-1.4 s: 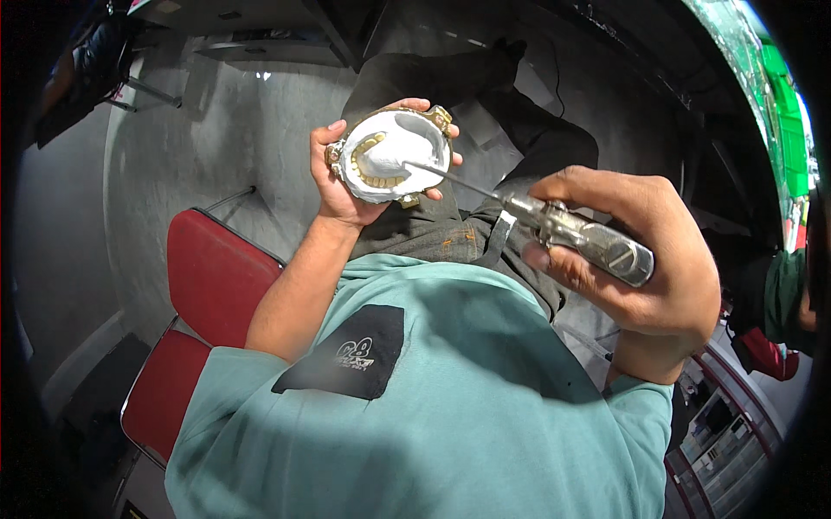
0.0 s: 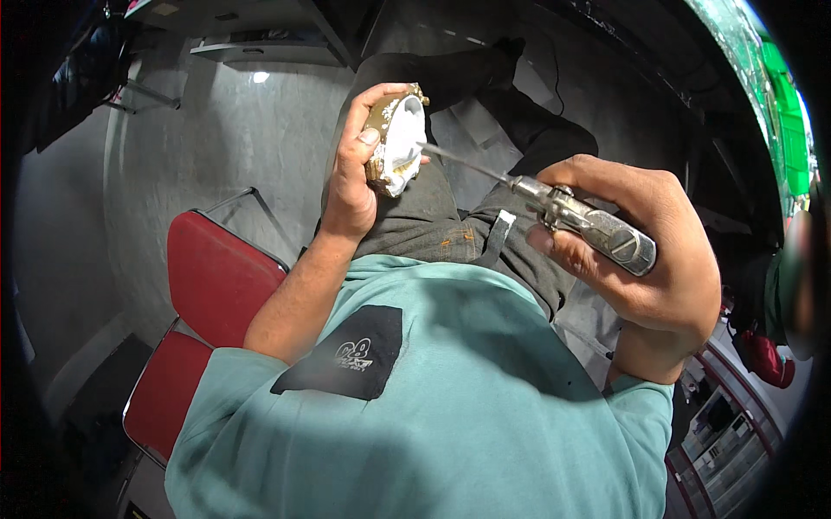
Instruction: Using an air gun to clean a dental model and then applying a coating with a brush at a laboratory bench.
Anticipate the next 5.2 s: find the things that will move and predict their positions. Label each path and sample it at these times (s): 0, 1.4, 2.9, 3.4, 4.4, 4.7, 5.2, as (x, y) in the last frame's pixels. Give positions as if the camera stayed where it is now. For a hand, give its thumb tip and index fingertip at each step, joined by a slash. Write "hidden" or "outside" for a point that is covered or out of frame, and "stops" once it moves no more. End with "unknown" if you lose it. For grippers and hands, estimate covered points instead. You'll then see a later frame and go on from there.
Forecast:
brass dental flask with plaster and teeth: (396, 140) (405, 133) (406, 139) (405, 139) (400, 141) (400, 144) (409, 163)
metal air gun with long nozzle: (561, 208) (558, 191) (516, 219) (519, 220) (544, 222) (542, 228) (526, 244)
left hand: (366, 129)/(404, 87) (378, 129)/(406, 83) (355, 114)/(418, 91) (348, 116)/(419, 90) (339, 125)/(413, 84) (338, 138)/(413, 81) (346, 134)/(444, 95)
right hand: (556, 265)/(543, 195) (554, 235)/(549, 180) (507, 254)/(510, 196) (508, 259)/(506, 200) (535, 259)/(535, 211) (535, 268)/(531, 221) (525, 294)/(514, 226)

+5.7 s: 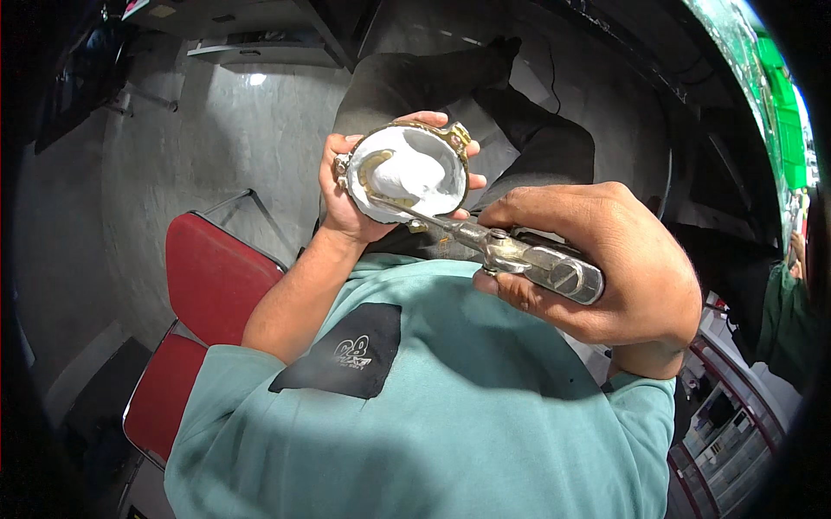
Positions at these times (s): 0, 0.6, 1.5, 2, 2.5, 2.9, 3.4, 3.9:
brass dental flask with plaster and teeth: (405, 173) (403, 169) (406, 169) (407, 178) (415, 209) (411, 208) (408, 222) (419, 163)
metal air gun with long nozzle: (505, 250) (498, 245) (490, 232) (498, 229) (506, 254) (502, 249) (502, 258) (542, 203)
left hand: (339, 125)/(443, 113) (340, 124)/(440, 111) (350, 125)/(444, 117) (351, 123)/(446, 124) (392, 145)/(474, 184) (390, 145)/(469, 188) (400, 154)/(465, 204) (362, 128)/(448, 122)
right hand: (500, 293)/(491, 231) (491, 287)/(479, 221) (483, 271)/(477, 203) (488, 279)/(482, 214) (508, 298)/(491, 231) (501, 289)/(494, 225) (494, 302)/(483, 235) (526, 242)/(532, 188)

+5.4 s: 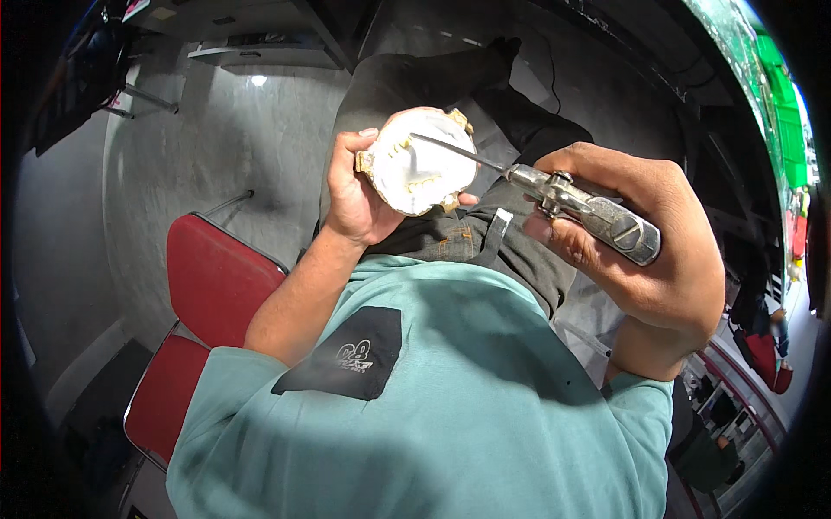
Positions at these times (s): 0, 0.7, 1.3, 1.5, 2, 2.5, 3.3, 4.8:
brass dental flask with plaster and teeth: (418, 161) (430, 177) (432, 174) (431, 174) (430, 178) (430, 185) (426, 209) (426, 190)
metal air gun with long nozzle: (560, 196) (546, 213) (557, 214) (555, 213) (541, 219) (541, 226) (532, 242) (542, 265)
left hand: (362, 128)/(445, 113) (372, 123)/(467, 132) (369, 117)/(465, 129) (367, 120)/(461, 129) (370, 119)/(465, 133) (382, 122)/(476, 151) (387, 120)/(483, 173) (379, 114)/(474, 160)
right hand: (555, 254)/(544, 190) (544, 266)/(534, 200) (551, 263)/(541, 203) (544, 260)/(540, 204) (536, 265)/(527, 204) (527, 273)/(528, 206) (525, 289)/(517, 224) (537, 312)/(525, 244)

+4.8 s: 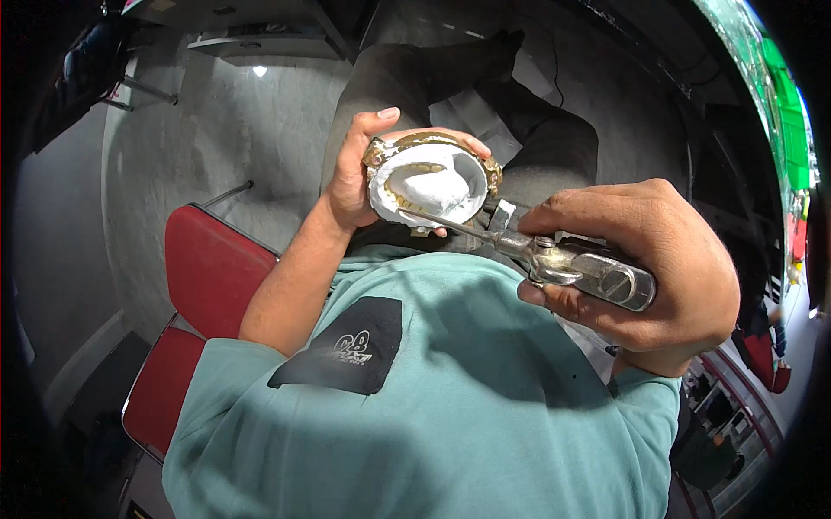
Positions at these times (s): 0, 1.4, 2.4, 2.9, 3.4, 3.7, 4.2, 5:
brass dental flask with plaster and teeth: (428, 180) (400, 134) (401, 94) (394, 74) outside hidden hidden hidden
metal air gun with long nozzle: (548, 259) (682, 178) (555, 139) (552, 137) (546, 136) stops
left hand: (381, 102)/(477, 151) (330, 82)/(445, 88) (283, 22)/(461, 28) (266, 53)/(419, 12) outside unknown
right hand: (543, 307)/(531, 237) (681, 204)/(666, 153) (553, 146)/(567, 126) (551, 145)/(566, 124) stops

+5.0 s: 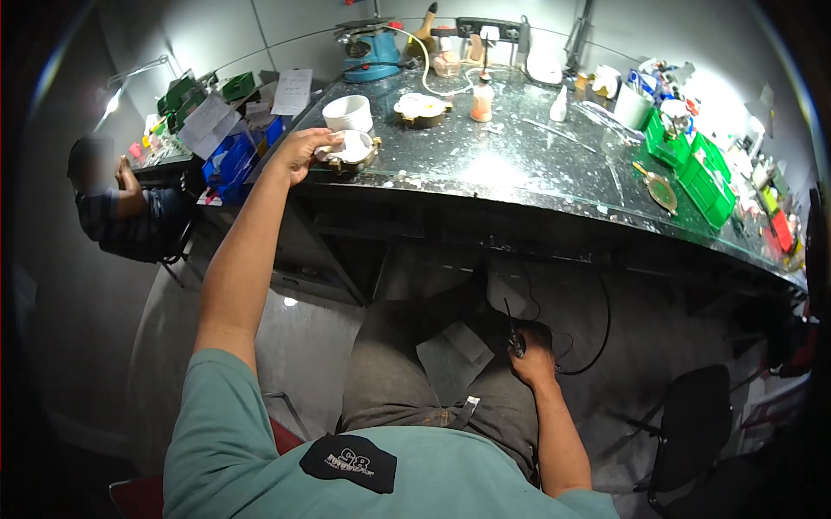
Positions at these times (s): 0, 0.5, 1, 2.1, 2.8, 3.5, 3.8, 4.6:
metal air gun with long nozzle: (515, 341) (507, 339) (654, 333) (661, 284) hidden hidden hidden hidden
left hand: (338, 138)/(338, 136) (328, 138)/(326, 134) (352, 130)/(335, 126) (343, 447)/(337, 431) (360, 381)/(355, 375) (329, 71)/(344, 49) (373, 105)/(382, 82) (402, 108)/(401, 67)
right hand: (512, 348)/(521, 330) (510, 346)/(515, 330) (656, 325)/(660, 312) (525, 410)/(523, 419) (538, 368)/(541, 370) (569, 358)/(569, 351) (561, 362)/(566, 361) (519, 162)/(536, 136)

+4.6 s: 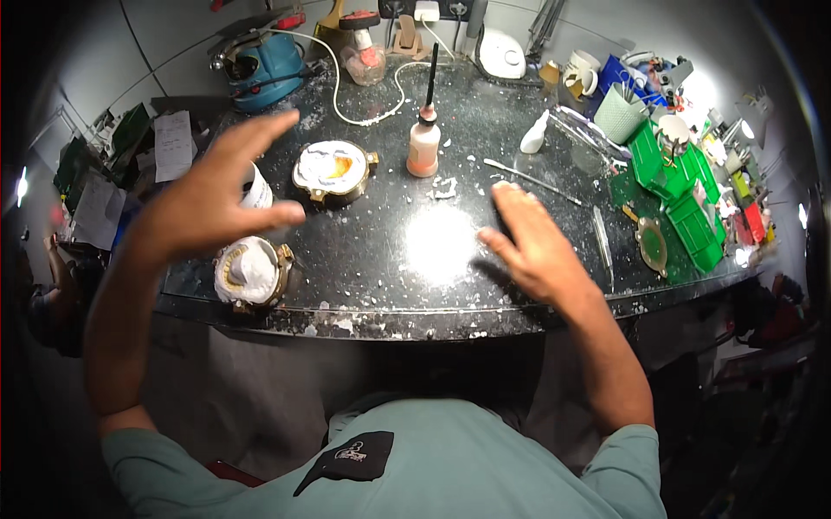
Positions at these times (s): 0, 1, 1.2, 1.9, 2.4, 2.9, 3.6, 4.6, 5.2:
brass dental flask with plaster and gold mesh: (332, 171) (381, 224) (430, 253) (436, 256) (435, 259) (421, 270) (424, 274) stops
small plastic bottle of orange liquid: (423, 148) (494, 235) (505, 252) stops
black-handled brush with cap collar: (430, 99) (516, 186) (547, 220) (566, 224) (589, 213) (568, 226) (598, 206) (532, 240) (519, 256)
left hand: (299, 212)/(289, 118) (374, 261)/(346, 196) (423, 292)/(398, 213) (404, 398)/(412, 402) (431, 317)/(382, 207) (405, 306)/(373, 211) (409, 315)/(372, 210) (420, 311)/(380, 227) (419, 307)/(379, 227)
right hand: (481, 237)/(503, 186) (484, 239)/(494, 209) (495, 277)/(518, 212) (492, 406)/(491, 391) (540, 193)/(540, 195) (526, 212)/(525, 219) (615, 176)/(583, 167) (535, 215)/(508, 207) (522, 235)/(494, 220)

